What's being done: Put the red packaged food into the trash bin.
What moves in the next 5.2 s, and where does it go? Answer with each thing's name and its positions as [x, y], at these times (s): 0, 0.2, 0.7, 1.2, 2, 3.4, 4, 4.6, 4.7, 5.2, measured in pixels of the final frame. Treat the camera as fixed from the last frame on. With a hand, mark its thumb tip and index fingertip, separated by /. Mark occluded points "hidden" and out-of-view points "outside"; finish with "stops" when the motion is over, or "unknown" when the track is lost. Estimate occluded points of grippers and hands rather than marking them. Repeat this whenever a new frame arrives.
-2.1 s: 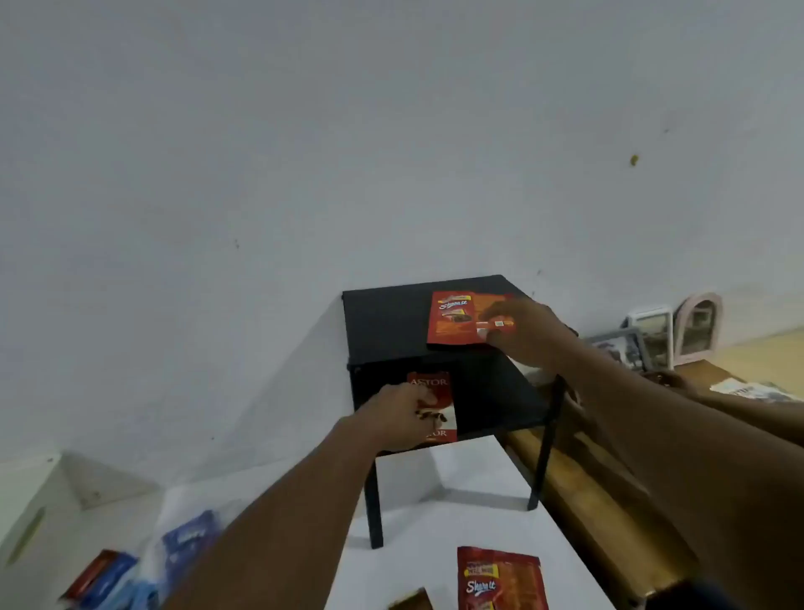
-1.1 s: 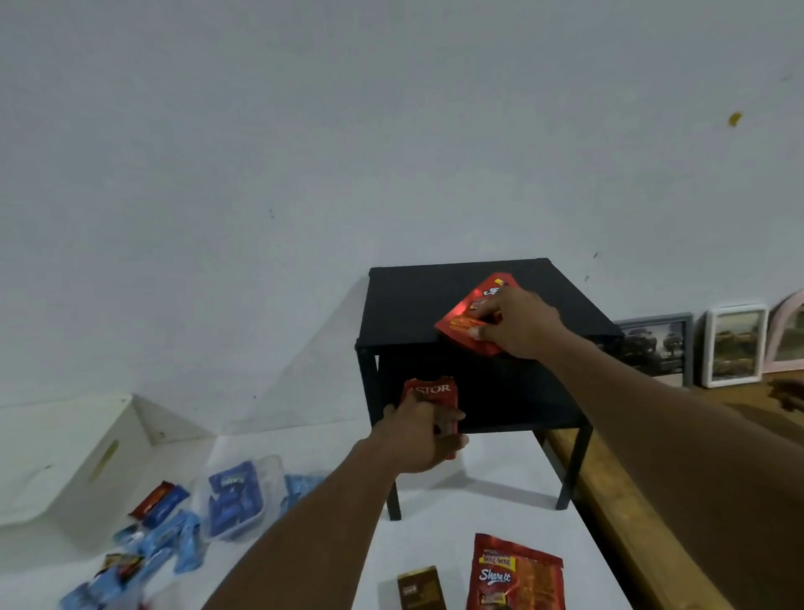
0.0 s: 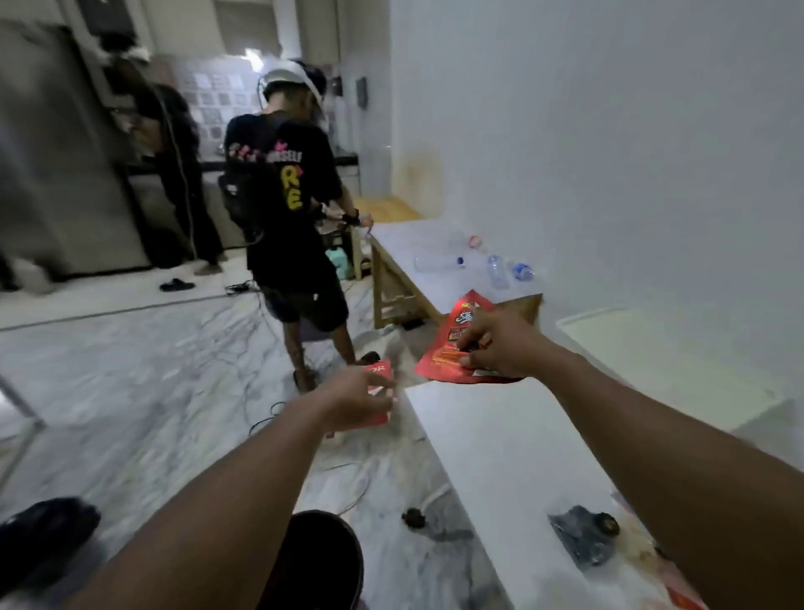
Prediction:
red Astor snack box: [371, 392] [291, 441] [261, 588] [292, 570] hidden hidden hidden hidden hidden hidden
red Share It snack pouch: [462, 342] [362, 399] [317, 567] hidden hidden hidden hidden hidden hidden hidden
red Share It snack pouch: hidden hidden hidden hidden hidden outside outside outside [650, 564] [376, 501]
brown Nextar box: hidden hidden hidden hidden hidden outside outside [592, 560] [499, 505] [298, 554]
left hand: [398, 405]/[396, 391] [309, 451]/[309, 440] [286, 585]/[283, 580] [281, 593]/[284, 588] [528, 520]/[531, 507] outside outside [658, 598]/[675, 547] [545, 520]/[556, 475] [325, 518]/[326, 491]
right hand: [458, 366]/[456, 350] [367, 418]/[363, 406] [322, 572]/[314, 573] [316, 577]/[311, 575] [576, 559]/[573, 537] outside outside outside/[772, 590] [640, 551]/[635, 508] [373, 502]/[365, 478]

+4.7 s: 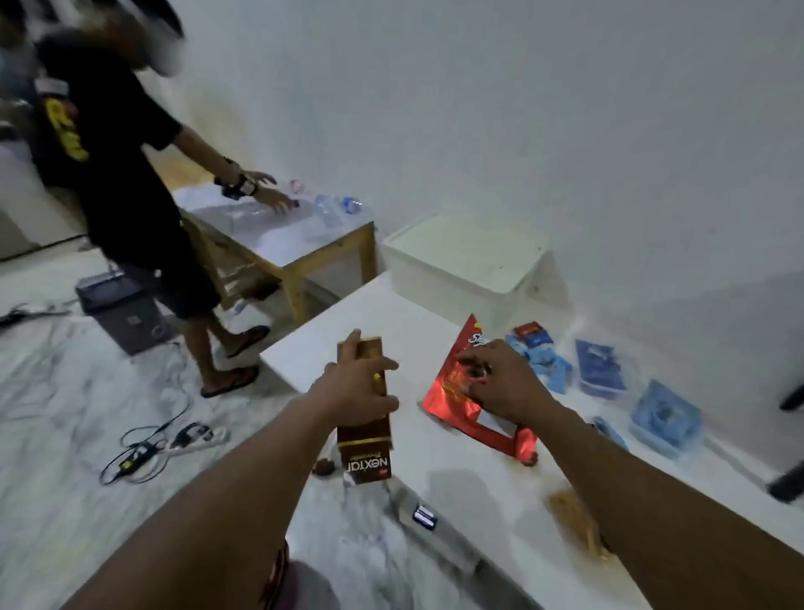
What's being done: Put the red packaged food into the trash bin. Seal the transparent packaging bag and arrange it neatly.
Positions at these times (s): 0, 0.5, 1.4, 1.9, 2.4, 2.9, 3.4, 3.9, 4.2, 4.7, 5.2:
red Share It snack pouch: [471, 396] [244, 465] [210, 569] [144, 549] hidden hidden hidden hidden hidden hidden hidden
brown Nextar box: [363, 413] [170, 553] hidden hidden hidden hidden hidden hidden hidden hidden hidden
clear bag of dark snacks: [442, 405] [442, 405] [442, 405] [442, 405] [442, 405] [442, 405] [442, 405] [442, 405] [439, 406] [506, 355] [616, 267]
left hand: [394, 403]/[397, 364] [194, 512]/[191, 487] [203, 605]/[195, 590] [164, 503]/[168, 493] [333, 397]/[337, 382] [442, 390]/[449, 380] [457, 353]/[454, 338] [462, 362]/[464, 353] [469, 366]/[466, 361] [519, 320]/[515, 323] [618, 224]/[613, 218]
right hand: [466, 391]/[458, 362] [246, 469]/[232, 453] [236, 560]/[224, 565] [191, 490]/[186, 491] [354, 401]/[355, 399] [517, 399]/[514, 393] [494, 364]/[499, 359] [493, 376]/[499, 375] [495, 381]/[488, 377] [549, 340]/[550, 342] [671, 235]/[672, 246]

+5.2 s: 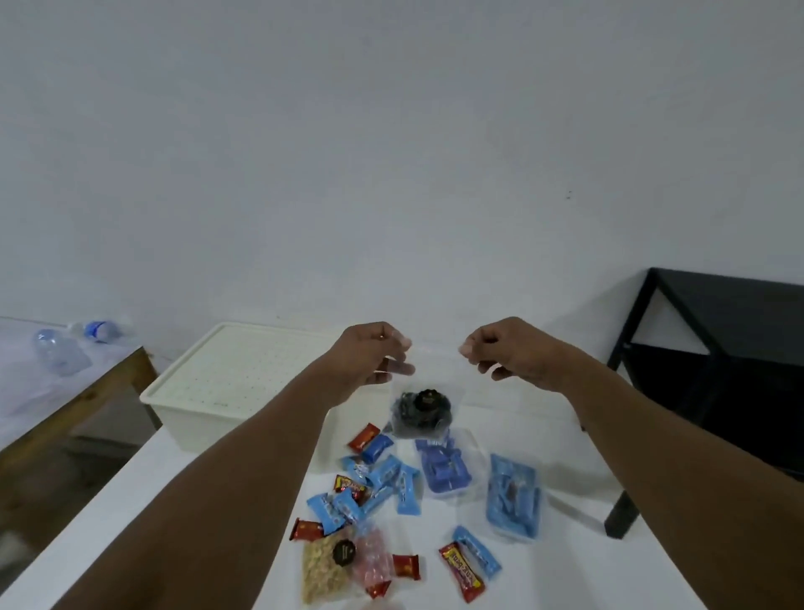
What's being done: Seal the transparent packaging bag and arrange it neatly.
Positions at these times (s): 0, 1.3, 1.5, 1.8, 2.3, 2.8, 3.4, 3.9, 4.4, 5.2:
clear bag of dark snacks: [422, 407] [354, 337] [338, 337] [347, 341] [353, 337] [359, 336] [361, 342] [352, 344] [359, 352] [429, 362]
left hand: [410, 350]/[402, 348] [358, 264]/[361, 273] [353, 258]/[354, 265] [353, 267]/[355, 278] [351, 271]/[350, 282] [351, 266]/[351, 279] [339, 266]/[338, 280] [333, 255]/[336, 282] [359, 286]/[356, 307] [414, 351]/[427, 342]
right hand: [463, 352]/[467, 359] [365, 269]/[372, 282] [373, 265]/[373, 276] [366, 266]/[373, 279] [370, 265]/[379, 280] [366, 260]/[369, 272] [374, 263]/[376, 274] [363, 267]/[375, 281] [368, 279]/[376, 274] [456, 305]/[456, 298]

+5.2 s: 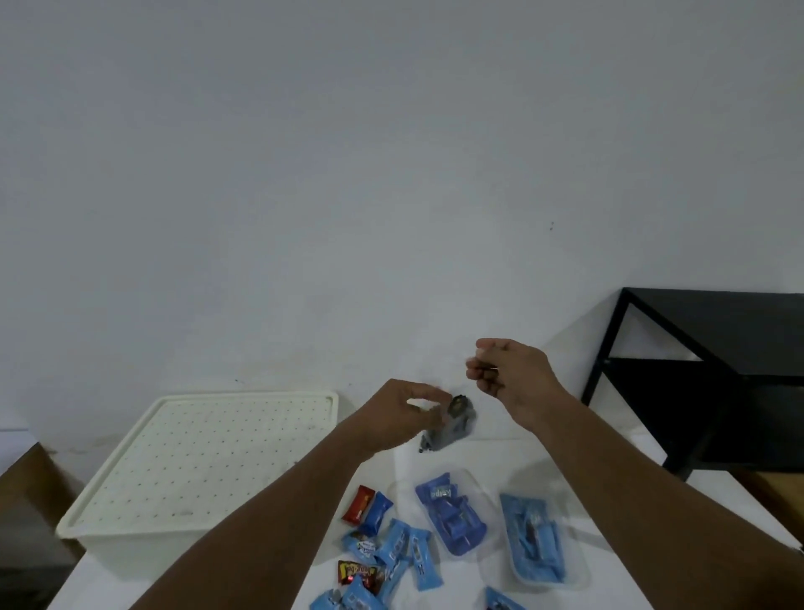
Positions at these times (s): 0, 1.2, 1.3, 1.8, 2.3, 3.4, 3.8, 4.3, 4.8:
clear bag of dark snacks: [450, 420] [501, 447] stops
clear bag of pale nuts: hidden hidden hidden outside outside [391, 505] [406, 505] [394, 505] [397, 484]
left hand: [444, 416]/[454, 402] [495, 415]/[491, 404] [493, 415]/[488, 403] [454, 472]/[447, 464] outside/[372, 602] [376, 438]/[374, 445] [381, 433]/[385, 441] [394, 423]/[391, 429] [382, 411]/[372, 423]
right hand: [480, 356]/[476, 347] [523, 414]/[517, 408] [525, 414]/[521, 407] [480, 457]/[477, 461] outside [422, 447]/[427, 454] [416, 433]/[420, 444] [407, 425]/[411, 434] [427, 407]/[427, 413]

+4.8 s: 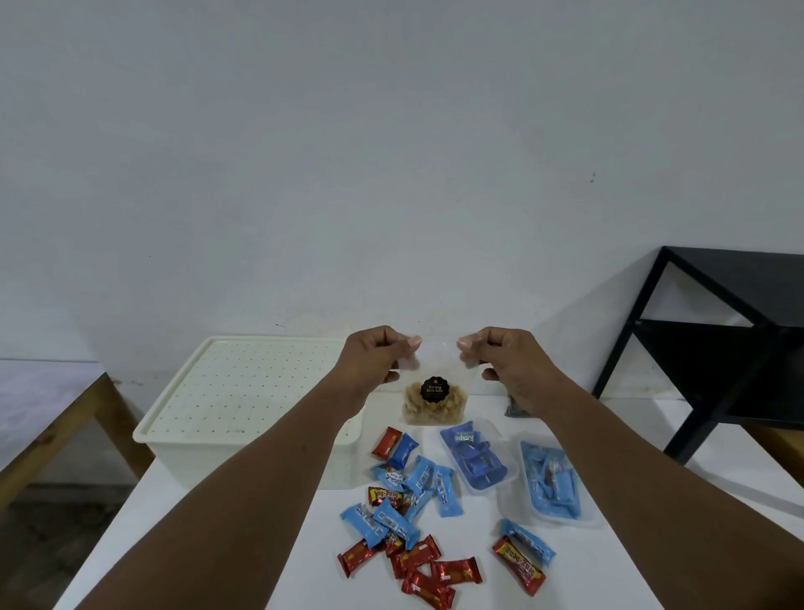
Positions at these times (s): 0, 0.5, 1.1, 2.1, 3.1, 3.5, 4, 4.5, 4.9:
clear bag of pale nuts: [435, 397] [430, 409] [431, 409] [429, 413] [431, 420] [451, 430] [428, 422] [446, 382] [468, 399]
left hand: [419, 341]/[409, 351] [426, 352]/[424, 359] [435, 357]/[429, 365] [417, 356]/[410, 367] [420, 362]/[418, 369] [420, 367]/[421, 383] [430, 365]/[429, 383] [423, 367]/[421, 392] [451, 371]/[459, 369]
right hand: [460, 340]/[460, 347] [448, 351]/[446, 356] [444, 353]/[443, 357] [442, 360]/[441, 364] [445, 357]/[445, 367] [443, 355]/[444, 364] [447, 364]/[445, 358] [473, 348]/[471, 344] [494, 331]/[505, 333]

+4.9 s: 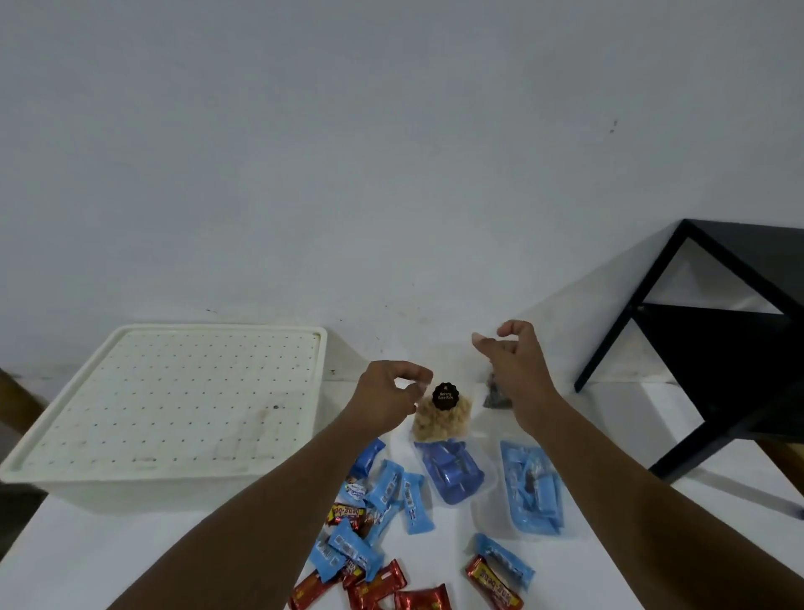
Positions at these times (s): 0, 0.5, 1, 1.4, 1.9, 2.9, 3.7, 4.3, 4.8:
clear bag of pale nuts: [442, 410] [464, 374] [473, 382] [482, 395] stops
clear bag of golden-brown snacks: hidden hidden hidden outside outside outside [537, 451] [475, 413] [464, 408]
left hand: [421, 382]/[431, 378] [447, 366]/[453, 353] [454, 378]/[452, 366] [460, 449]/[462, 441] outside outside [580, 393]/[548, 391] [491, 339]/[479, 343] [479, 342]/[469, 345]
right hand: [476, 334]/[491, 335] [481, 355]/[476, 351] [493, 371]/[493, 365] [507, 442]/[503, 441] outside outside [602, 408]/[607, 404] [521, 340]/[528, 354] [514, 347]/[520, 358]

